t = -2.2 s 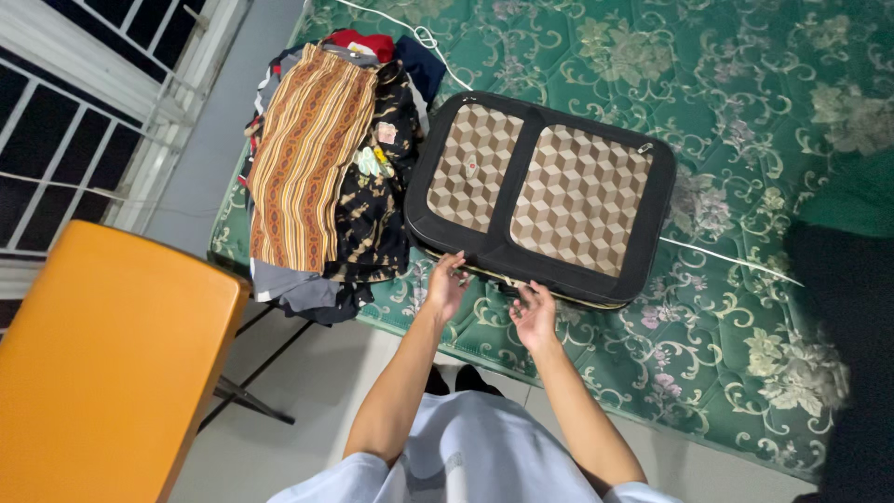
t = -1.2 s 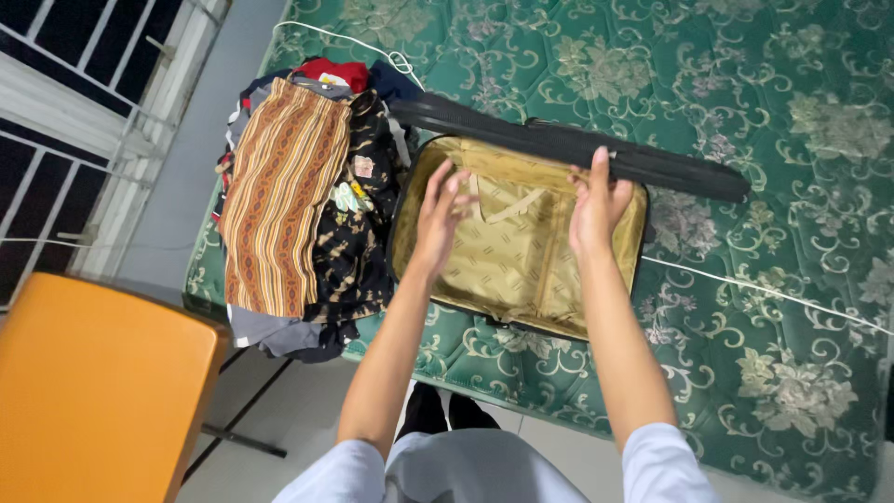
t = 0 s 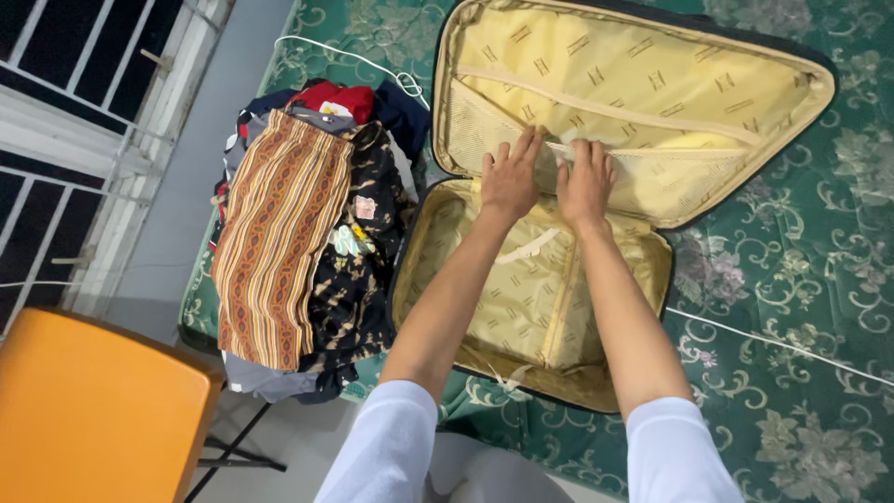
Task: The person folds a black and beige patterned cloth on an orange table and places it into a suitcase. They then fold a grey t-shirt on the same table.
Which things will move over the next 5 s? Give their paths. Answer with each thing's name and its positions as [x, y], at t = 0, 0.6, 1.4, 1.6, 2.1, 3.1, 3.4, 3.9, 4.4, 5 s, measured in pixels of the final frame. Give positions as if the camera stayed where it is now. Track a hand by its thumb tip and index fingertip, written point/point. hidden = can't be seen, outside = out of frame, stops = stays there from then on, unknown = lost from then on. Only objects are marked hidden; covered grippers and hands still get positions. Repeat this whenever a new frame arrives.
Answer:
black suitcase with tan lining: [559, 210] [556, 195] [605, 244] stops
orange-brown striped garment: [279, 238] [279, 238] [279, 238] [279, 238] [279, 238] [279, 238] [314, 264] [349, 252] [376, 260] [418, 252]
left hand: [527, 185]/[536, 132] [518, 221]/[523, 171] [502, 239]/[499, 214] [498, 277]/[491, 248] [488, 336]/[478, 308] [347, 356]/[327, 339] [334, 341]/[286, 317] [338, 344]/[299, 318] [358, 353]/[349, 346] [377, 332]/[380, 314]
right hand: [560, 166]/[572, 143] [553, 137]/[567, 112] [509, 236]/[505, 215] [503, 278]/[498, 252] [494, 328]/[486, 300] [367, 349]/[363, 324] [354, 346]/[359, 314] [360, 330]/[372, 304] [362, 325]/[371, 304] [424, 305]/[432, 285]

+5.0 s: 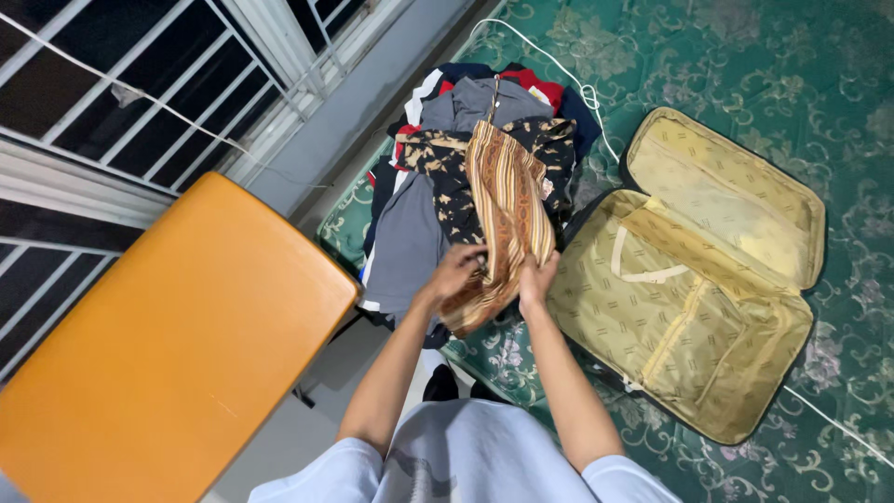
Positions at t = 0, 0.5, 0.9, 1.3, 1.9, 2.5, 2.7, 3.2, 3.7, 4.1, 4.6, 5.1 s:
orange-brown striped garment: [506, 224] [518, 215] [543, 218] [555, 221] [538, 216] stops
black and beige tie-dye shirt: [450, 189] [469, 187] [493, 206] [497, 227] [481, 243] [479, 244] [469, 248] [379, 284] [243, 393] [150, 423] [107, 427] [89, 406]
left hand: [480, 262]/[485, 249] [479, 220]/[467, 217] [491, 213]/[496, 209] [469, 217]/[474, 195] [495, 281]/[497, 291] [477, 248]/[458, 244] [463, 242]/[463, 232] [377, 294]/[370, 269] [245, 415]/[192, 391] [165, 461]/[125, 454] [133, 440]/[86, 443] [130, 390]/[98, 390]
right hand: [530, 258]/[541, 246] [501, 259]/[505, 231] [530, 231]/[551, 215] [549, 215]/[563, 211] [488, 227]/[507, 203] [503, 233]/[493, 228] [480, 222]/[466, 221] [369, 302]/[370, 257] [231, 358]/[224, 348] [153, 378]/[123, 397] [58, 428]/[80, 411] [102, 369]/[141, 340]

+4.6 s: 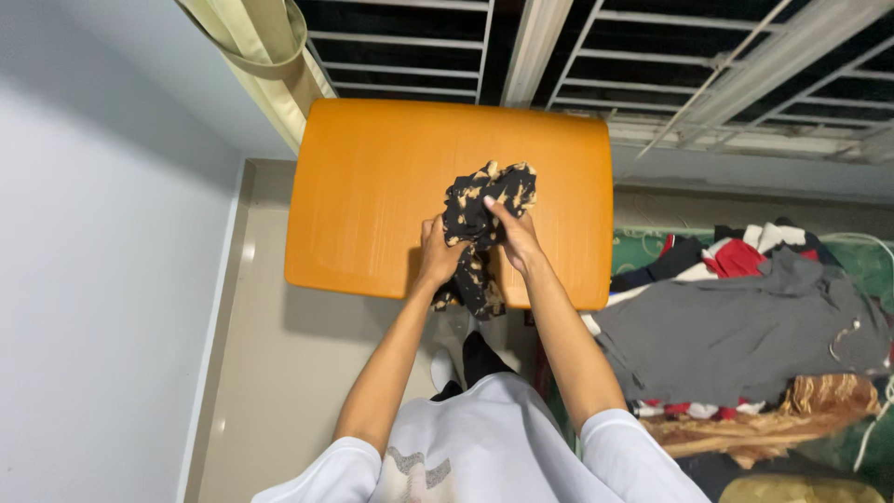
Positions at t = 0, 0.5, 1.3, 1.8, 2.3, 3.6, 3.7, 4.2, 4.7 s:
black and beige tie-dye shirt: [482, 224] [446, 185] [484, 198] [479, 198] [487, 199] [502, 188] [503, 184] [493, 196] [487, 201]
left hand: [467, 242]/[448, 213] [484, 207]/[465, 183] [422, 165]/[397, 161] [460, 224]/[433, 202] [445, 226]/[422, 211] [458, 154]/[457, 154] [450, 146]/[445, 138] [442, 211]/[426, 207] [431, 208]/[417, 199]
right hand: [490, 203]/[486, 199] [476, 172]/[495, 175] [555, 193]/[558, 202] [520, 214]/[528, 187] [537, 204]/[558, 169] [515, 246]/[528, 196] [521, 250]/[532, 196] [529, 187]/[534, 169] [542, 171]/[557, 165]

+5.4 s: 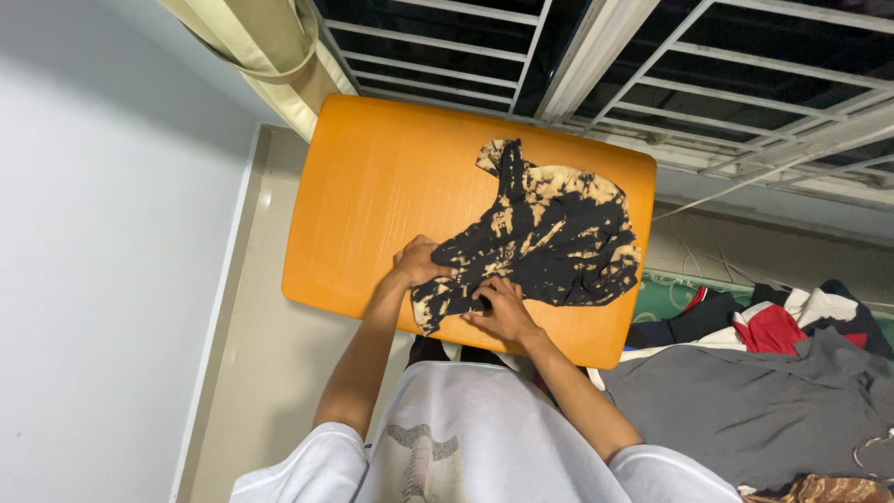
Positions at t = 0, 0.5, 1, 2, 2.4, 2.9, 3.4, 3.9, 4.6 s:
black and beige tie-dye shirt: [538, 245] [517, 231] [510, 228] [497, 231] [477, 234] [477, 239] [496, 229] [513, 201] [497, 215]
left hand: [454, 275]/[443, 252] [419, 178]/[404, 173] [434, 260]/[398, 230] [386, 213]/[390, 205] [353, 190]/[325, 188] [430, 250]/[398, 217] [449, 223]/[421, 187] [470, 179]/[450, 141] [418, 236]/[384, 204]
right hand: [471, 317]/[477, 301] [496, 277]/[503, 277] [486, 282]/[491, 259] [476, 321]/[477, 251] [462, 312]/[478, 264] [513, 275]/[547, 248] [520, 262]/[555, 240] [535, 214]/[569, 196] [529, 257]/[564, 236]

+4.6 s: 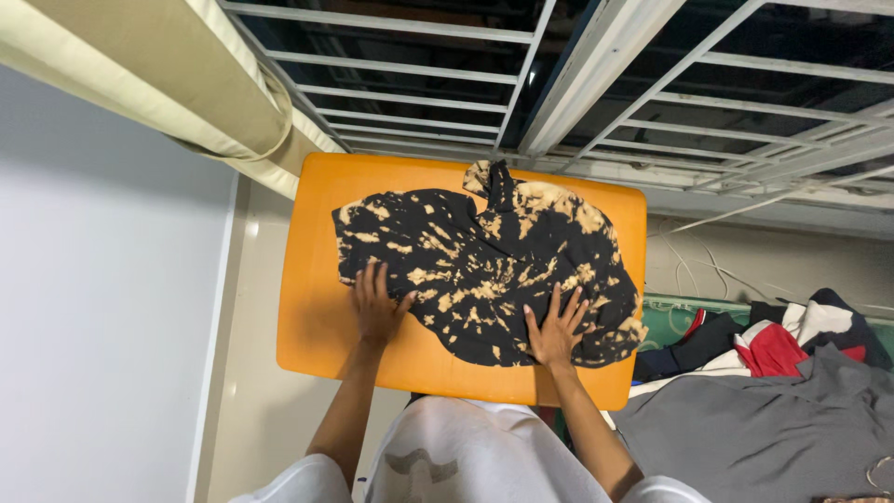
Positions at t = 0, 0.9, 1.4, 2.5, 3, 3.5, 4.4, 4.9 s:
black and beige tie-dye shirt: [492, 268] [488, 282] [480, 273] [476, 297] [483, 280] [488, 236] [492, 236] [485, 252]
left hand: [413, 294]/[377, 265] [410, 285]/[411, 281] [379, 303]/[367, 275] [403, 316]/[375, 289] [425, 283]/[398, 255] [441, 235]/[414, 208] [412, 272]/[384, 242] [377, 309]/[344, 294]
right hand: [527, 308]/[561, 284] [601, 320]/[597, 324] [611, 320]/[605, 312] [519, 341]/[545, 305] [515, 311]/[544, 279] [520, 262]/[550, 231] [541, 278]/[568, 249] [580, 321]/[629, 317]

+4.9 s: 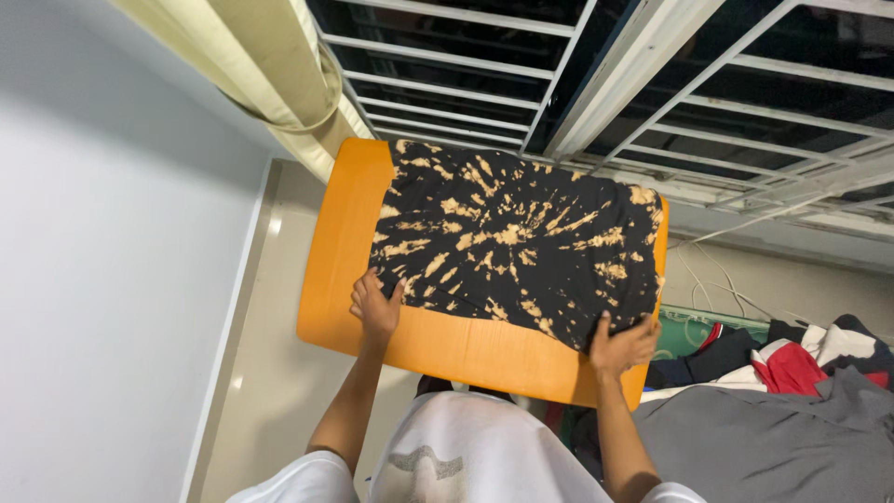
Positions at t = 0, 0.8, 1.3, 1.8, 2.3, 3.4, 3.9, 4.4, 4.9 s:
black and beige tie-dye shirt: [514, 238] [514, 247] [516, 246] [516, 247] [518, 251] [543, 196] [538, 207] [523, 226] [509, 236]
left hand: [403, 286]/[373, 268] [368, 295]/[367, 294] [363, 283]/[362, 275] [384, 300]/[376, 307] [393, 307]/[388, 301] [372, 144]/[365, 166] [366, 183]/[371, 200] [369, 249]/[369, 258] [358, 272]/[345, 271]
right hand: [604, 312]/[653, 311] [650, 330]/[652, 337] [656, 327]/[654, 344] [646, 336]/[647, 342] [636, 343]/[637, 346] [728, 203]/[730, 202] [705, 238]/[705, 237] [661, 298]/[656, 306] [631, 338]/[621, 339]

